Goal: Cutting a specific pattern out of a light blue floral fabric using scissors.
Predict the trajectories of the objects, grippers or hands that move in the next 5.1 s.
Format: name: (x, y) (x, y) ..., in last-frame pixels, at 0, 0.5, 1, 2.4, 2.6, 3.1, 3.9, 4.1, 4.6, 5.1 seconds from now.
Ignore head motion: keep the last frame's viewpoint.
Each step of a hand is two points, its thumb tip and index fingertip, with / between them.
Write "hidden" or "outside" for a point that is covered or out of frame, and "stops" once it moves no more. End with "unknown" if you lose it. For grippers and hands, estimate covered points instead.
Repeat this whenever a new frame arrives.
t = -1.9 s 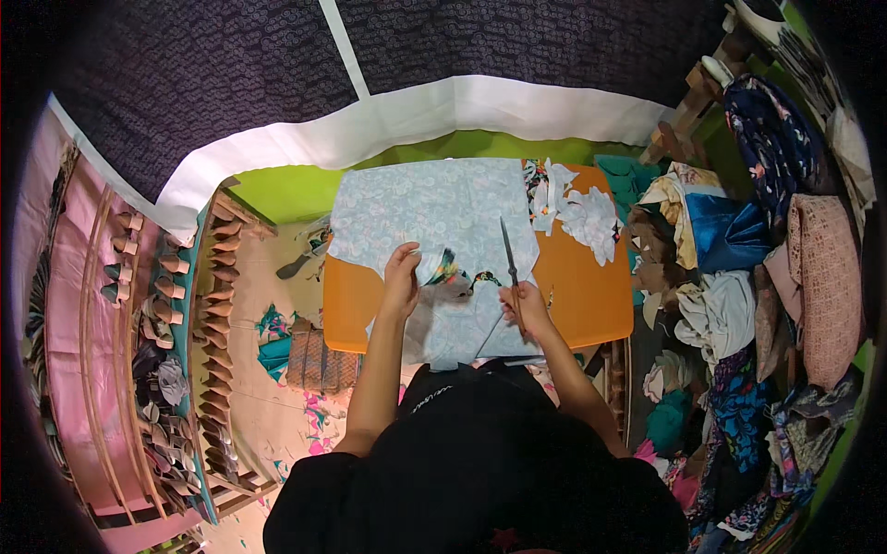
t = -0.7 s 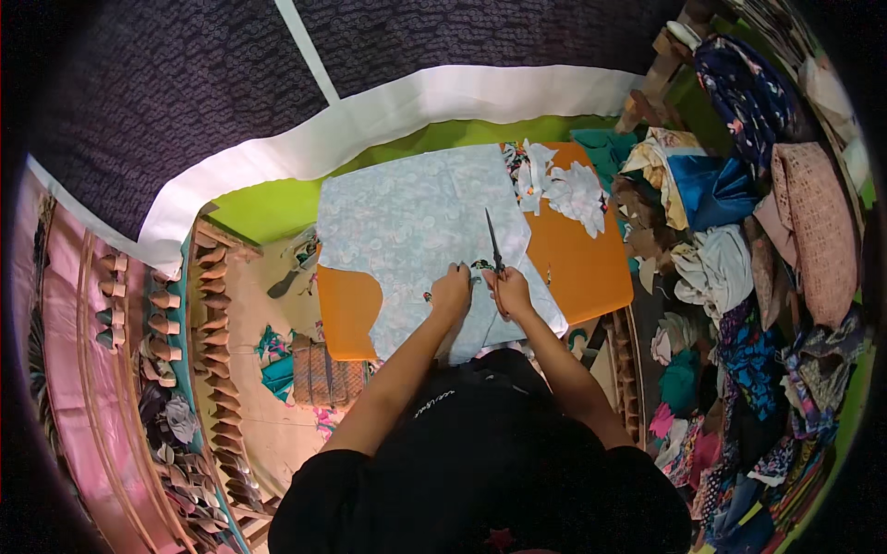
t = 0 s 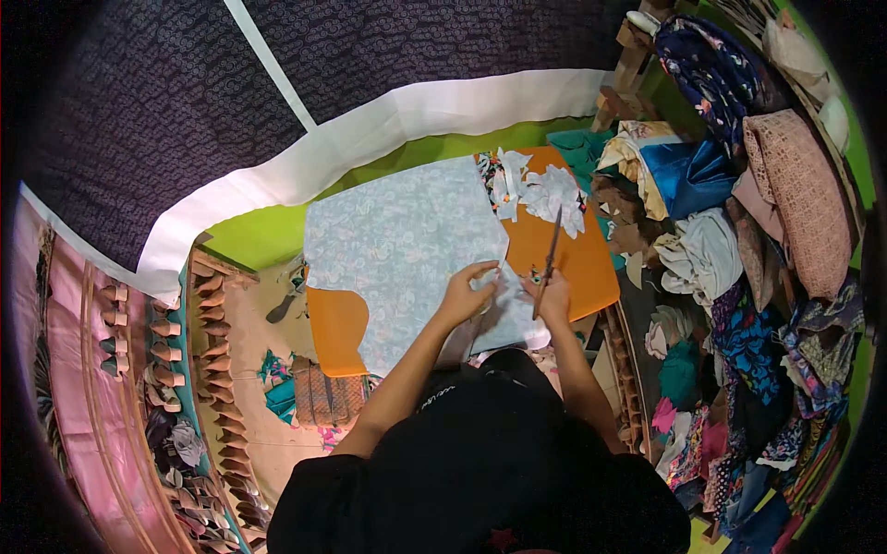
large tailor's scissors: (547, 266) (571, 263) (517, 230) (505, 280) (502, 283) (488, 276) stops
small light blue floral fabric piece: (484, 288) (474, 251) (464, 230) (437, 239) (445, 246) (444, 247) (439, 236) (440, 235) (434, 239) (430, 239)
colorful floral fabric offcut strip: (532, 284) (577, 333) (580, 280) stops
left hand: (493, 287)/(496, 266) (463, 259)/(458, 216) (478, 246)/(417, 217) (440, 246)/(412, 221) (447, 249)/(425, 220) (455, 250)/(427, 229) (454, 249)/(415, 232) (455, 251)/(416, 233) (456, 252)/(413, 235) (450, 249)/(406, 237)
right hand: (524, 282)/(539, 279) (564, 281)/(578, 276) (488, 252)/(506, 246) (515, 284)/(518, 299) (507, 283)/(501, 303) (499, 282)/(487, 301) (493, 287)/(487, 291) (491, 280)/(484, 295) (488, 288)/(484, 298) (484, 298)/(486, 299)

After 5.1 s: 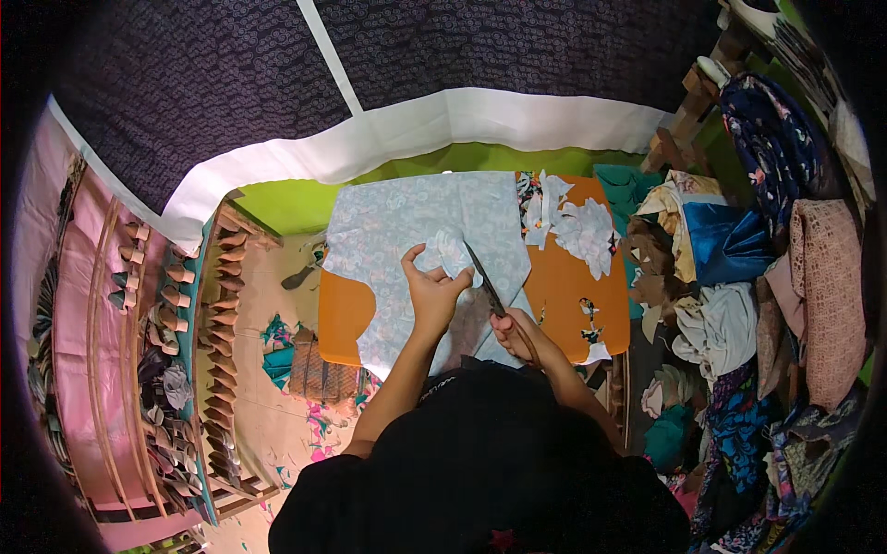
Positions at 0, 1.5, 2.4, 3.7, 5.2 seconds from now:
left hand: (469, 270)/(427, 247) (475, 277)/(440, 253) (471, 278)/(440, 256) (465, 277)/(461, 269) (470, 284)/(467, 277)

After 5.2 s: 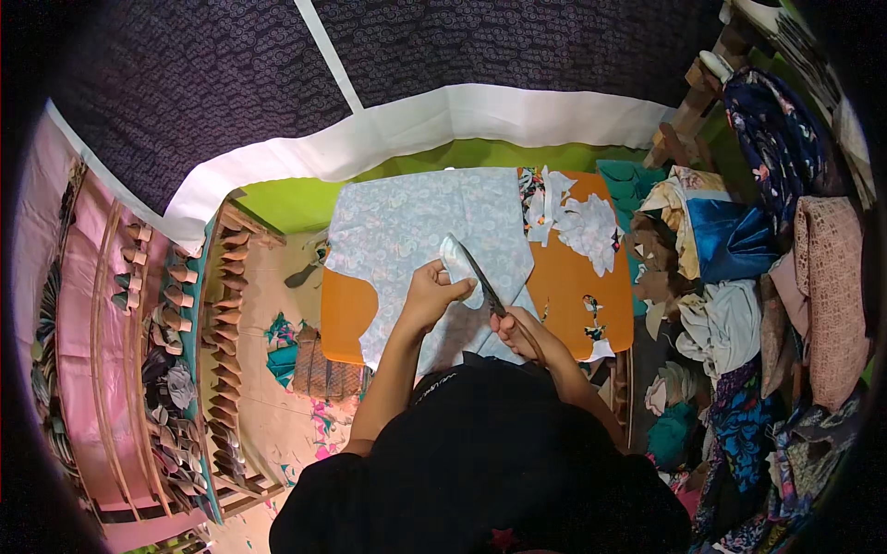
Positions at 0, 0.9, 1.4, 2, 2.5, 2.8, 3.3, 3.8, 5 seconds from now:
small light blue floral fabric piece: (459, 267) (461, 274) (461, 274) (462, 274) (462, 275) (464, 277) (463, 277) (466, 277) (437, 293)
left hand: (473, 282)/(470, 275) (466, 275)/(460, 279) (468, 277)/(466, 270) (469, 277)/(469, 269) (468, 279)/(469, 271) (470, 281)/(471, 273) (469, 283)/(470, 273) (473, 282)/(474, 271) (436, 284)/(433, 287)
right hand: (493, 324)/(497, 328) (489, 332)/(509, 318) (506, 313)/(494, 324) (503, 309)/(491, 325) (494, 321)/(495, 326) (498, 318)/(491, 325) (494, 322)/(494, 325) (493, 314)/(493, 325) (500, 315)/(514, 299)

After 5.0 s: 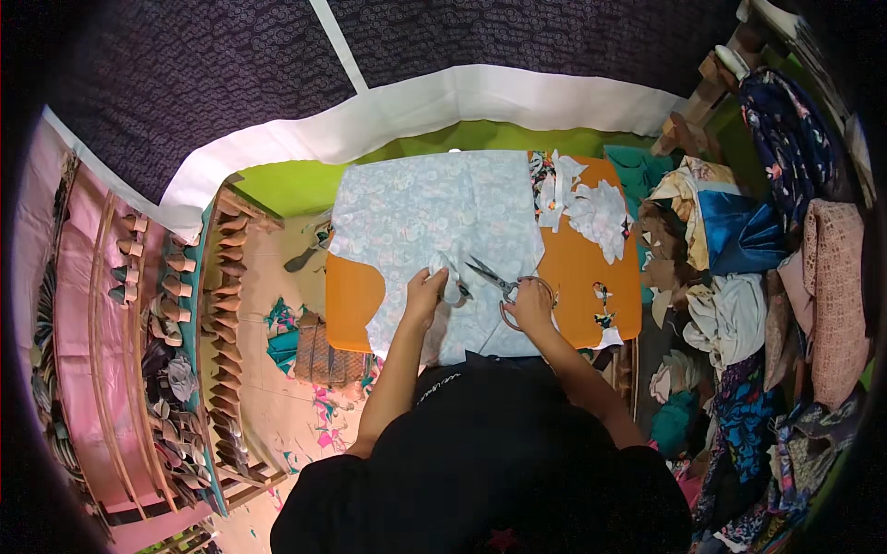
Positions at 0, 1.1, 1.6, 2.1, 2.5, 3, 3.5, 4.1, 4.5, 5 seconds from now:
large tailor's scissors: (504, 287) (494, 323) (483, 307) (477, 313) (481, 315) (484, 313) (483, 313) (486, 316) (489, 316) (489, 309)
small light blue floral fabric piece: (448, 278) (446, 274) (458, 281) (455, 287) (457, 285) (461, 285) (459, 288) (461, 294) (467, 295) (469, 294)
left hand: (447, 270)/(443, 273) (448, 275)/(445, 257) (463, 282)/(450, 252) (456, 282)/(477, 270) (455, 285)/(460, 278) (465, 283)/(467, 277) (463, 287)/(465, 281) (465, 297)/(465, 294) (462, 281)/(464, 274) (463, 280)/(455, 271)
right hand: (510, 301)/(524, 285) (503, 340)/(497, 349) (485, 327)/(476, 332) (485, 330)/(467, 337) (486, 339)/(468, 338) (490, 341)/(480, 339) (497, 337)/(482, 341) (489, 335)/(484, 343) stops

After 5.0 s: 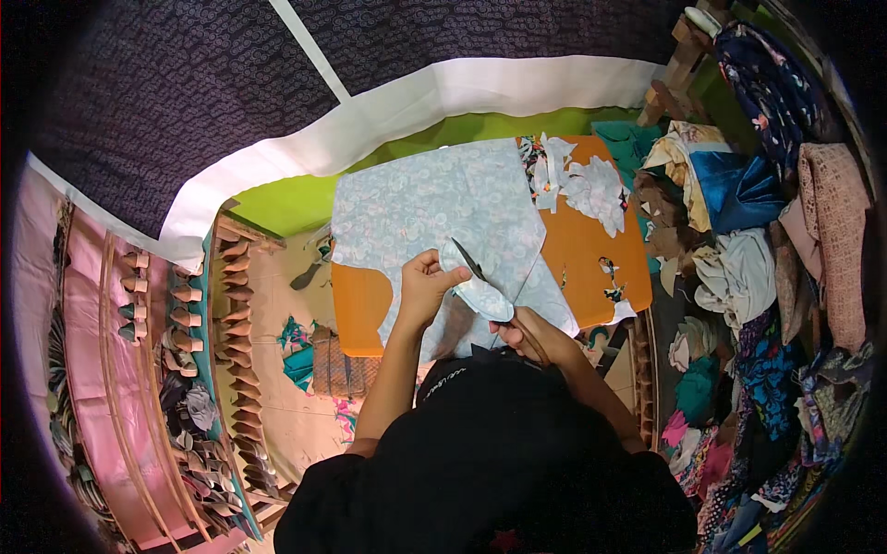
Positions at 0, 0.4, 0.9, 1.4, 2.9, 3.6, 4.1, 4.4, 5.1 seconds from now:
small light blue floral fabric piece: (474, 284) (476, 283) (481, 281) (487, 275) (487, 269) (479, 261) stops
left hand: (466, 270)/(457, 263) (473, 269)/(461, 264) (477, 271)/(467, 265) (486, 270)/(475, 265) (476, 258)/(467, 268) (472, 250)/(469, 252) (472, 253)/(487, 245) (464, 253)/(477, 247) (478, 254)/(480, 251)
right hand: (499, 328)/(498, 332) (499, 320)/(498, 327) (497, 330)/(496, 323) (501, 321)/(494, 324) (502, 328)/(499, 322) (504, 318)/(502, 320) (535, 320)/(491, 330) (513, 320)/(492, 329) (520, 322)/(496, 326)

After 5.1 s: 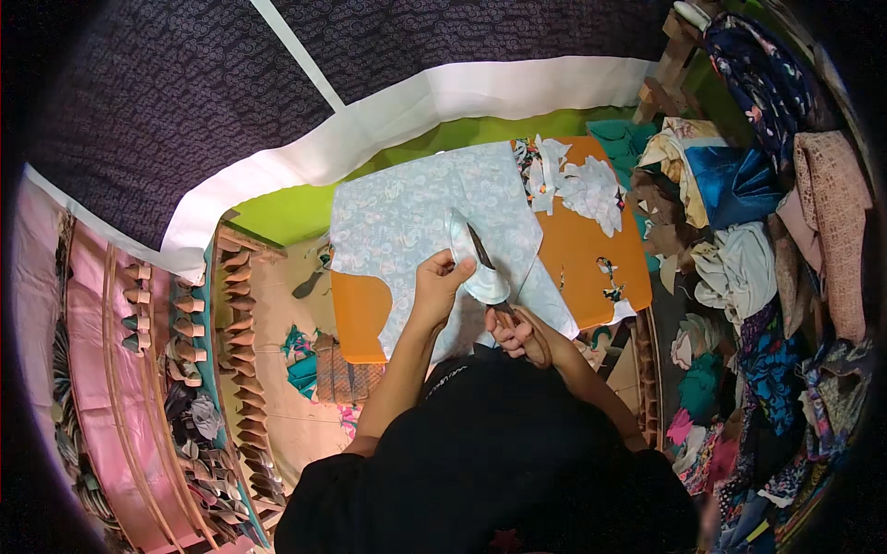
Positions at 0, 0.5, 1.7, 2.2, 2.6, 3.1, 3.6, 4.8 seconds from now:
large tailor's scissors: (498, 287) (499, 286) (497, 284) (486, 282) (490, 281) (490, 273) stops
left hand: (473, 258)/(475, 255) (474, 259)/(475, 256) (483, 270)/(484, 268) (451, 251)/(477, 249) (460, 250)/(475, 249) (464, 247)/(471, 241) (463, 242)/(465, 240) (471, 247)/(468, 239)
right hand: (515, 324)/(494, 329) (522, 328)/(498, 328) (499, 321)/(496, 319) (521, 321)/(485, 324) (521, 311)/(485, 318) (514, 303)/(483, 317) (508, 307)/(482, 314) (495, 309)/(492, 311)

